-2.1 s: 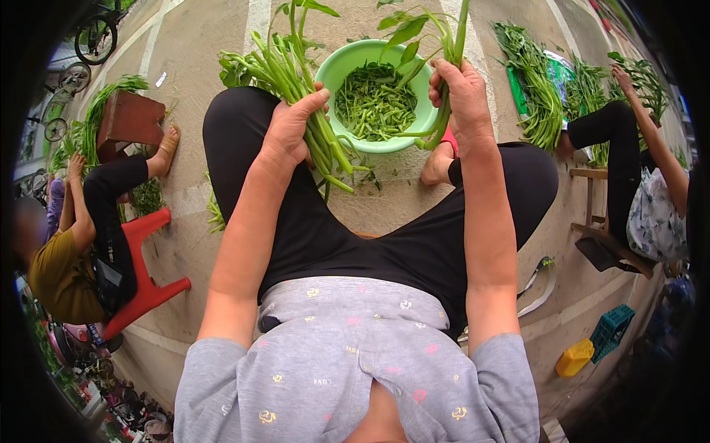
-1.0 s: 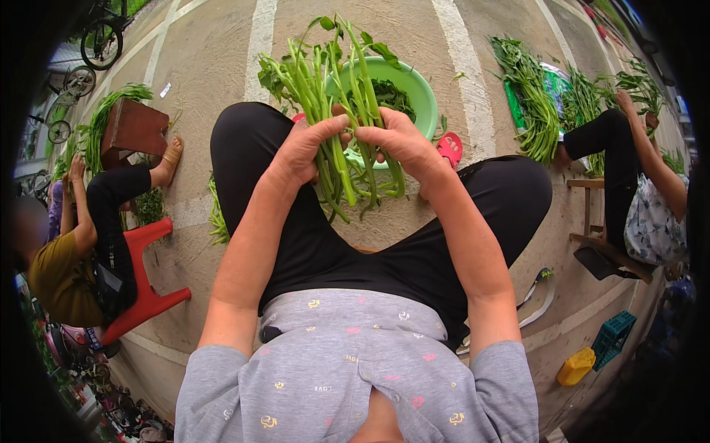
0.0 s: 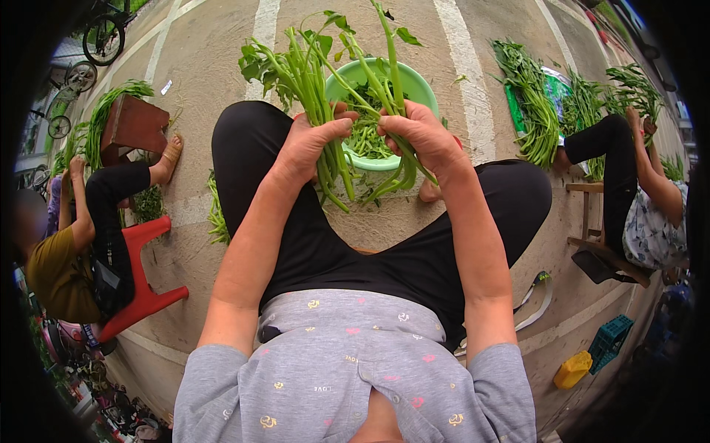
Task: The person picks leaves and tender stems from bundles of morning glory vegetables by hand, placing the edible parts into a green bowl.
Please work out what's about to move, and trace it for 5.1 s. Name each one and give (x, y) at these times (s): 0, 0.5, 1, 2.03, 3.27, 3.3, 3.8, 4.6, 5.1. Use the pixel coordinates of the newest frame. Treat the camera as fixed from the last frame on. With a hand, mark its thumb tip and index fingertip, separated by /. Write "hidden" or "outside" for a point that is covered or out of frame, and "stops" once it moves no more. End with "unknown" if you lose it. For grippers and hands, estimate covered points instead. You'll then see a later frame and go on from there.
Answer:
bunch of morning glory stems: (315, 109) (322, 108) (311, 105) (311, 108) (309, 104) (309, 104) (324, 104) (321, 105) (330, 106)
bunch of morning glory stems: (395, 109) (390, 106) (405, 102) (378, 110) (394, 106) (394, 106) (386, 107) stops
left hand: (349, 121)/(344, 107) (351, 124)/(347, 112) (342, 107)/(337, 102) (342, 107)/(337, 103) (339, 107)/(333, 99) (340, 107)/(333, 99) (357, 116)/(349, 105) (351, 115)/(347, 109) (358, 122)/(354, 112)
right hand: (383, 118)/(379, 115) (377, 124)/(376, 119) (392, 109)/(392, 105) (366, 129)/(361, 113) (380, 130)/(378, 109) (380, 130)/(378, 109) (371, 132)/(370, 110) (374, 137)/(371, 110) (372, 140)/(371, 111)

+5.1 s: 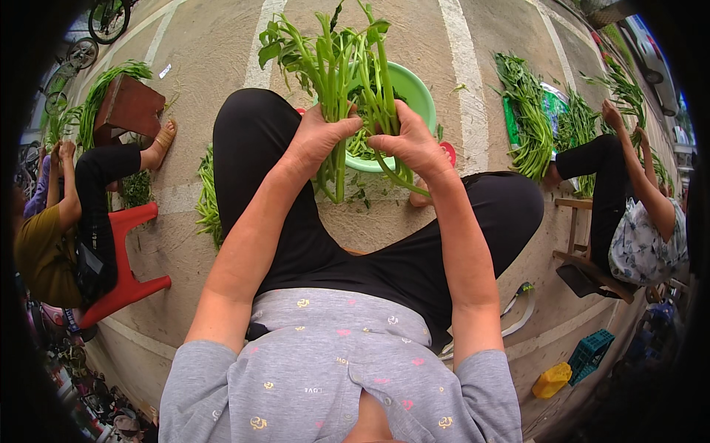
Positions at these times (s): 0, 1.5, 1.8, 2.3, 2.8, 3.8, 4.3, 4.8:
bunch of morning glory stems: (384, 111) (382, 110) (384, 108) (388, 110) (386, 112) (383, 115) (380, 114) (409, 121)
right hand: (371, 140)/(372, 111) (369, 137)/(369, 109) (373, 135)/(371, 113) (375, 128)/(377, 107) (370, 130)/(376, 107) (370, 124)/(374, 103) (366, 127)/(368, 104) (390, 135)/(396, 114)

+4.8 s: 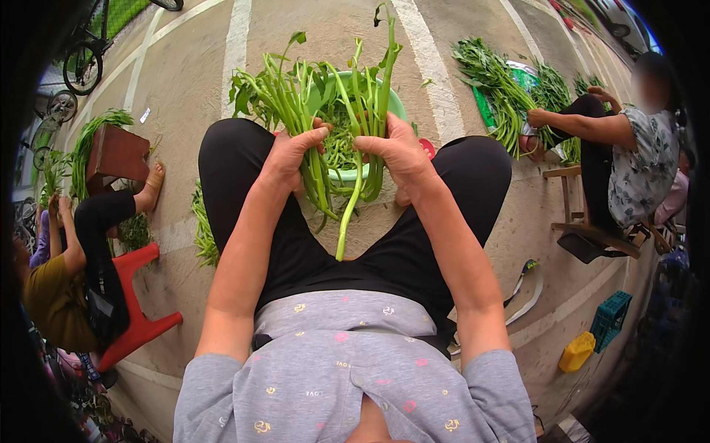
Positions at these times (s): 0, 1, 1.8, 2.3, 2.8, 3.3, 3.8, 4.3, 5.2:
bunch of morning glory stems: (300, 126) (309, 125) (325, 129) (320, 126) (315, 124) (292, 124) (308, 122) (296, 119) (292, 122)
bunch of morning glory stems: (373, 124) (390, 113) (366, 125) (365, 123) (373, 121) (382, 118) (370, 121) (369, 123) (396, 117)
left hand: (325, 129)/(321, 122) (335, 133)/(330, 128) (354, 150)/(350, 132) (344, 143)/(346, 131) (340, 142)/(338, 131) (312, 120)/(310, 115) (332, 130)/(330, 123) (324, 126)/(320, 119) (320, 131)/(318, 125)
right hand: (356, 141)/(359, 121) (381, 114)/(380, 106) (344, 126)/(344, 126) (350, 126)/(348, 123) (350, 122)/(352, 119) (365, 118)/(364, 117) (355, 128)/(346, 127) (354, 129)/(351, 128) (392, 115)/(381, 119)

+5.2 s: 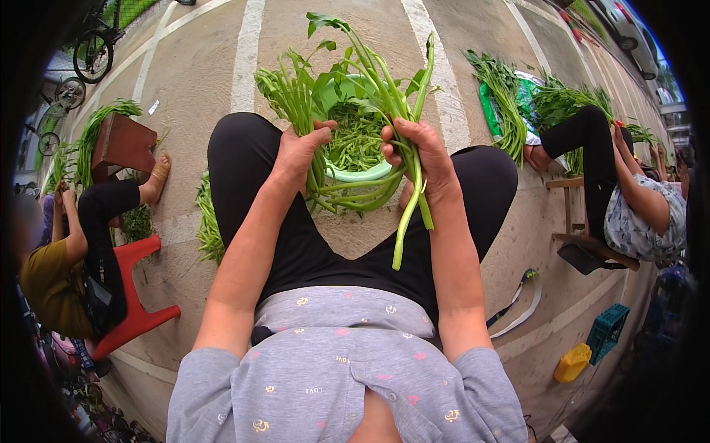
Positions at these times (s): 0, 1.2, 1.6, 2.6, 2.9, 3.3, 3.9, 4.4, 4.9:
bunch of morning glory stems: (302, 122) (303, 120) (294, 122) (310, 126) (313, 125) (314, 128) (321, 131) (309, 127) (321, 129)
bunch of morning glory stems: (404, 122) (384, 130) (394, 126) (384, 126) (364, 131) (371, 131) (365, 132) (395, 120) (391, 125)
left hand: (328, 132)/(326, 126) (330, 131)/(324, 122) (320, 124)/(313, 119) (332, 124)/(331, 121) (331, 129)/(337, 118) (336, 133)/(341, 122) (340, 136)/(347, 123) (326, 132)/(325, 128) (338, 136)/(336, 125)
right hand: (400, 119)/(390, 123) (369, 141)/(367, 133) (379, 133)/(378, 127) (364, 141)/(369, 135) (346, 152)/(344, 136) (353, 145)/(352, 135) (349, 142)/(344, 122) (377, 123)/(382, 125) (377, 126)/(377, 124)

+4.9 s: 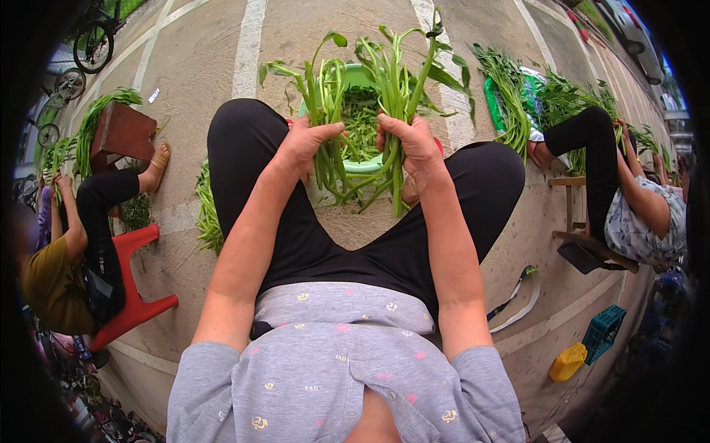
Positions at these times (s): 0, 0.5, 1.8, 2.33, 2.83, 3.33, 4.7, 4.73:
bunch of morning glory stems: (324, 117) (328, 122) (327, 123) (324, 125) (304, 118) (324, 126) (334, 133) (333, 133)
bunch of morning glory stems: (396, 115) (377, 120) (372, 125) (379, 124) (441, 112) (379, 124) (373, 124) (373, 124)
left hand: (341, 126)/(340, 114) (344, 129)/(349, 122) (349, 130)/(351, 119) (350, 139)/(353, 120) (319, 130)/(314, 110) (350, 137)/(348, 118) (356, 147)/(358, 146) (355, 144)/(358, 143)
right hand: (382, 116)/(382, 114) (360, 128)/(360, 121) (356, 136)/(354, 120) (363, 140)/(361, 121) (429, 106)/(428, 101) (362, 125)/(367, 114) (360, 121)/(358, 109) (362, 119)/(361, 108)

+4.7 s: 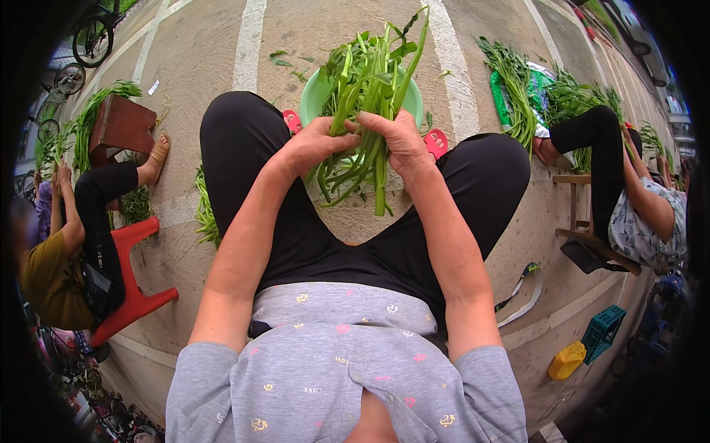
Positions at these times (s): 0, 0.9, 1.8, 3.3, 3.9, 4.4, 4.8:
bunch of morning glory stems: (336, 124) (324, 111) (331, 117) hidden hidden hidden hidden
bunch of morning glory stems: (377, 115) (369, 114) (399, 111) (372, 115) stops
left hand: (358, 136)/(361, 135) (339, 111)/(342, 101) (339, 116)/(335, 100) (358, 130)/(357, 109) (346, 108)/(356, 101) (354, 115)/(360, 99) (358, 116)/(358, 99)
right hand: (366, 110)/(365, 99) (352, 124)/(352, 104) (392, 103)/(389, 102) (362, 116)/(366, 100) (362, 115)/(362, 101) stops

